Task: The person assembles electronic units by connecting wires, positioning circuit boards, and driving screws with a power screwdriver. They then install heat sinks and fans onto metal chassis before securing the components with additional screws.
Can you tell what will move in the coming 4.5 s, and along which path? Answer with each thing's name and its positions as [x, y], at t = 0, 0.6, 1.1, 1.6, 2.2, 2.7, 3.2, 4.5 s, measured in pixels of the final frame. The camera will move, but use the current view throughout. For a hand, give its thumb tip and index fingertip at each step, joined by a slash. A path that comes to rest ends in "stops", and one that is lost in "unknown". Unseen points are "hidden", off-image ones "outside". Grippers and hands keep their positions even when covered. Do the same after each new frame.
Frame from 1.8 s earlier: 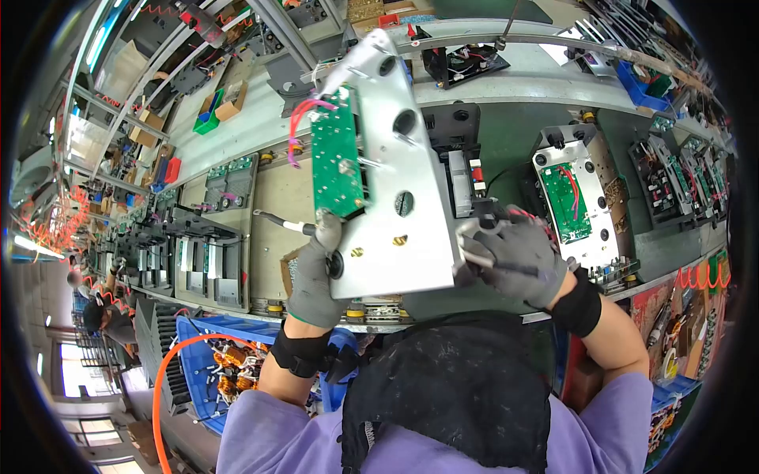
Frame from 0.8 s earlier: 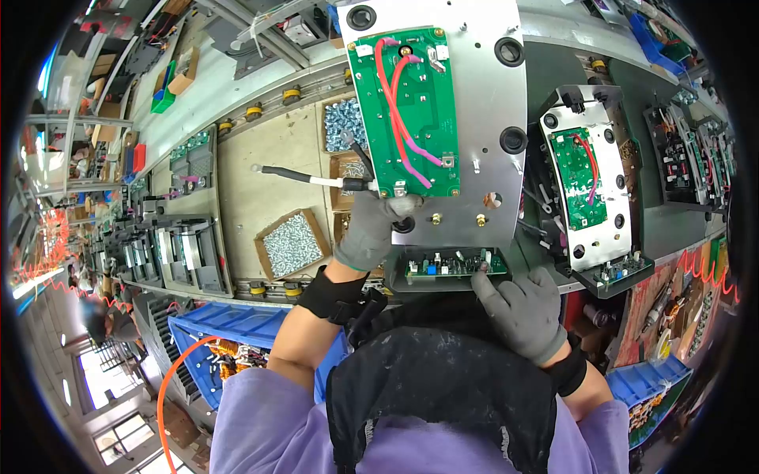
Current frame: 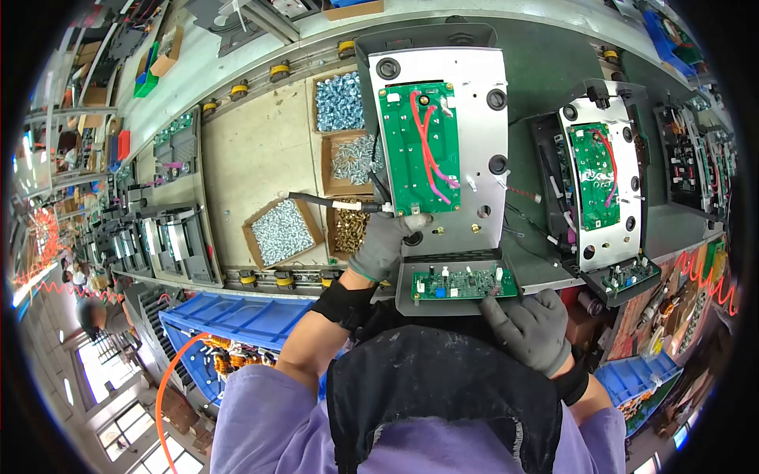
silver metal plate with green circuit board: [439, 152] [446, 147] [442, 142] [429, 151] [383, 162] [386, 163] [393, 165] [404, 155]
dark gray metal chassis: [457, 278] [456, 262] [454, 263] [439, 272] [461, 164] stops
left hand: [426, 220]/[425, 209] [428, 223]/[426, 200] [423, 205]/[421, 192] [406, 205]/[404, 195] [355, 213]/[360, 204] [357, 216]/[362, 206] [359, 216]/[367, 209] [383, 220]/[389, 211]
right hand: [506, 322]/[488, 297] [456, 16]/outside [463, 30]/[479, 31] [560, 94]/[551, 94] [487, 234]/[485, 225] [451, 239]/[452, 225] [478, 244]/[470, 230] [500, 231]/[498, 214]

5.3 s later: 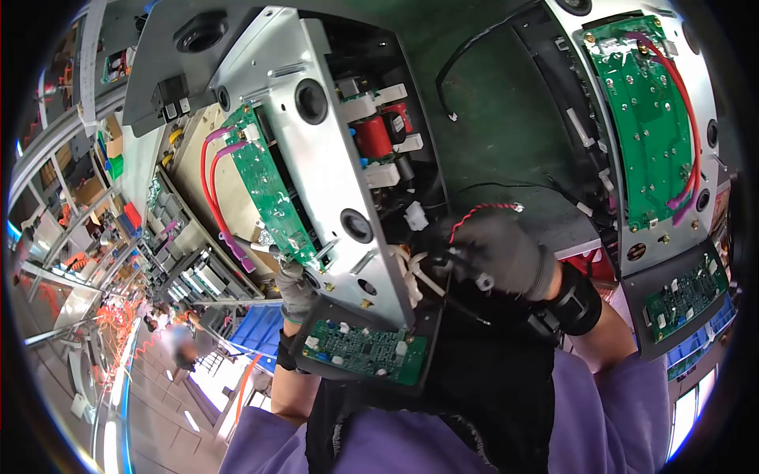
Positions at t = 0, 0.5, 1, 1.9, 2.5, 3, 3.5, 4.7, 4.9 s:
silver metal plate with green circuit board: [306, 184] [326, 184] [332, 182] [334, 171] [312, 173] [312, 171] [319, 171] [323, 163] [319, 163]
left hand: [301, 262]/[306, 242] [307, 266]/[308, 251] [309, 264]/[310, 251] [308, 258]/[309, 244] [290, 265]/[294, 236] [291, 264]/[294, 237] [296, 257]/[305, 232] [301, 255]/[312, 227] [296, 259]/[313, 228]
right hand: [450, 271]/[440, 260] [461, 246]/[449, 234] [464, 260]/[463, 240] [456, 244]/[450, 227] [435, 228]/[424, 220] [425, 235]/[421, 231] [421, 233]/[429, 228] [425, 232]/[424, 224] [425, 228]/[424, 220]

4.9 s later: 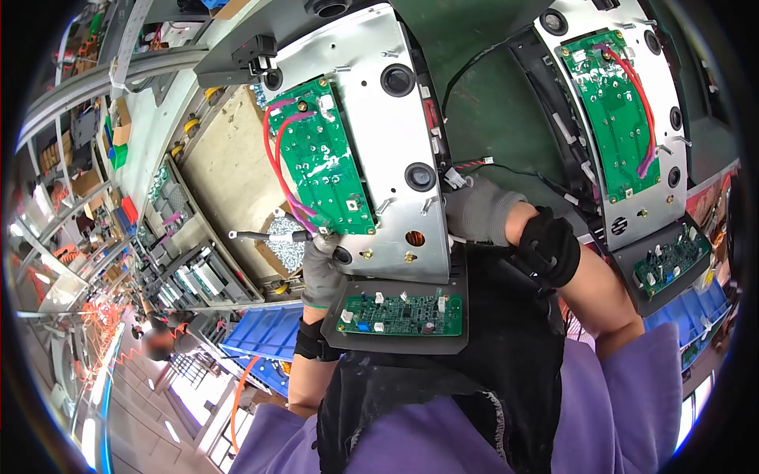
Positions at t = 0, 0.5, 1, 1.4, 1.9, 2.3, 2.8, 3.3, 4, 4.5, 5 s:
silver metal plate with green circuit board: [356, 148] [354, 150] [346, 156] [338, 159] [346, 162] [349, 161] hidden hidden hidden hidden [332, 172]
left hand: [328, 235]/[342, 211] [324, 242]/[329, 220] stops
right hand: [445, 216]/[443, 210] [440, 214]/[437, 208] [444, 219]/[448, 212] [450, 221]/[446, 215] [448, 218]/[453, 216] [449, 212]/[451, 210] [454, 222]/[454, 217] [460, 222]/[447, 216] [476, 218]/[455, 211] [466, 220]/[458, 213] [475, 218]/[461, 215]

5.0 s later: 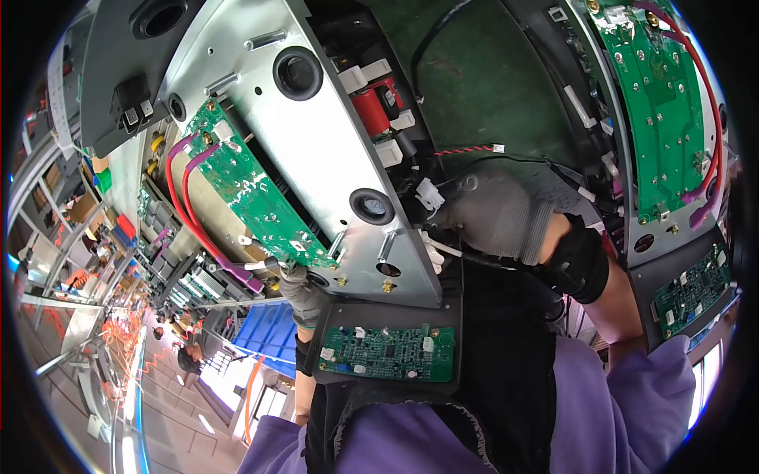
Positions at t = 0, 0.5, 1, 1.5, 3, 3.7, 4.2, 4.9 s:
silver metal plate with green circuit board: [301, 168] [297, 175] [291, 181] [296, 177] [310, 159] [309, 174] [297, 181] [287, 189]
left hand: [294, 264]/[294, 252] [298, 264]/[297, 245] [315, 264]/[312, 244] [311, 265]/[296, 243] [313, 254]/[313, 235] [310, 260]/[315, 232] [306, 258]/[313, 240] [303, 263]/[308, 239]
right hand: [455, 222]/[439, 220] [456, 226]/[425, 218] [455, 235]/[423, 227] [428, 226]/[420, 222] [437, 218]/[433, 207] [430, 207]/[410, 179] [438, 204]/[417, 180] [431, 213]/[409, 181]

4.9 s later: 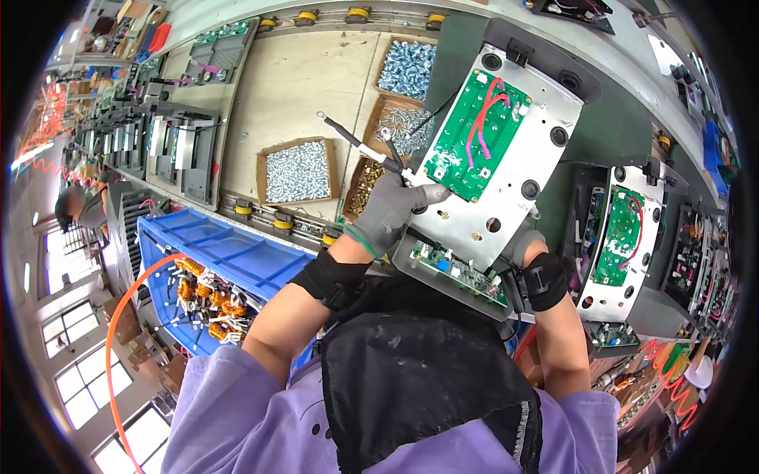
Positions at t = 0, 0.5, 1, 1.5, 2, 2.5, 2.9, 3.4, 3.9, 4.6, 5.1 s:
silver metal plate with green circuit board: [496, 152] [500, 151] [497, 155] [498, 154] [505, 144] [532, 154] [515, 153] [453, 126] [446, 127] [521, 154] [521, 138]
dark gray metal chassis: [453, 270] [453, 270] [453, 270] [453, 270] [468, 264] [557, 181] [544, 189] [496, 161] [487, 157] [558, 185] [559, 175]
left hand: [443, 190]/[442, 183] [449, 193]/[447, 181] [448, 192]/[441, 182] [424, 204]/[421, 172] [410, 234]/[416, 193] [458, 226]/[442, 218] [424, 216]/[416, 205] [398, 199]/[404, 190] [399, 216]/[397, 205] [471, 248]/[393, 204] [503, 247]/[479, 191]
right hand: [481, 237]/[475, 213] [481, 236]/[477, 210] [480, 233]/[474, 211] [560, 159]/[565, 145] [546, 118]/[545, 104] [594, 105]/[596, 101] [609, 125]/[609, 109] [676, 383]/[683, 370] [650, 347]/[653, 342] unknown

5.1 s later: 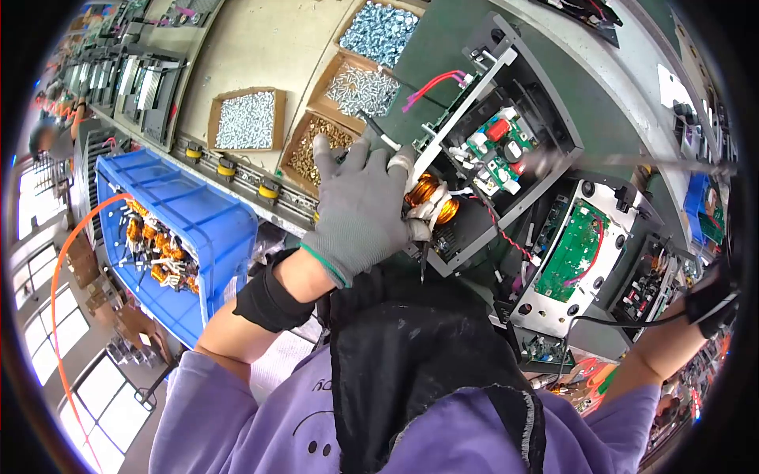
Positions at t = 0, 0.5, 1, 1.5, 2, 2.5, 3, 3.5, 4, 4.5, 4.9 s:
silver metal plate with green circuit board: [460, 113] [461, 116] [465, 128] [463, 140] [468, 149] [473, 156] [486, 170] [511, 194] [518, 183] stops
dark gray metal chassis: [498, 160] [501, 160] [503, 168] [503, 175] [502, 185] [504, 191] [507, 207] [520, 219] [522, 205] stops
assembled chassis unit with plate and circuit board: [575, 258] [575, 258] [575, 258] [575, 258] [575, 258] [575, 258] [575, 258] [575, 258] [563, 258] [581, 282] [587, 316]
pneumatic screwdriver with orange hose: [712, 168] [629, 150] [600, 144] [604, 158] [594, 161] [595, 163] [600, 157] [685, 369] [623, 248] [654, 274] [651, 315]
left hand: [417, 225]/[400, 161] [411, 218]/[398, 184] [413, 217]/[407, 180] [416, 268]/[436, 245] [414, 251]/[433, 241] [419, 253]/[440, 245] [420, 261]/[447, 253] [429, 295]/[460, 271] [506, 330]/[507, 292] [521, 338]/[528, 318] [520, 354]/[536, 331]

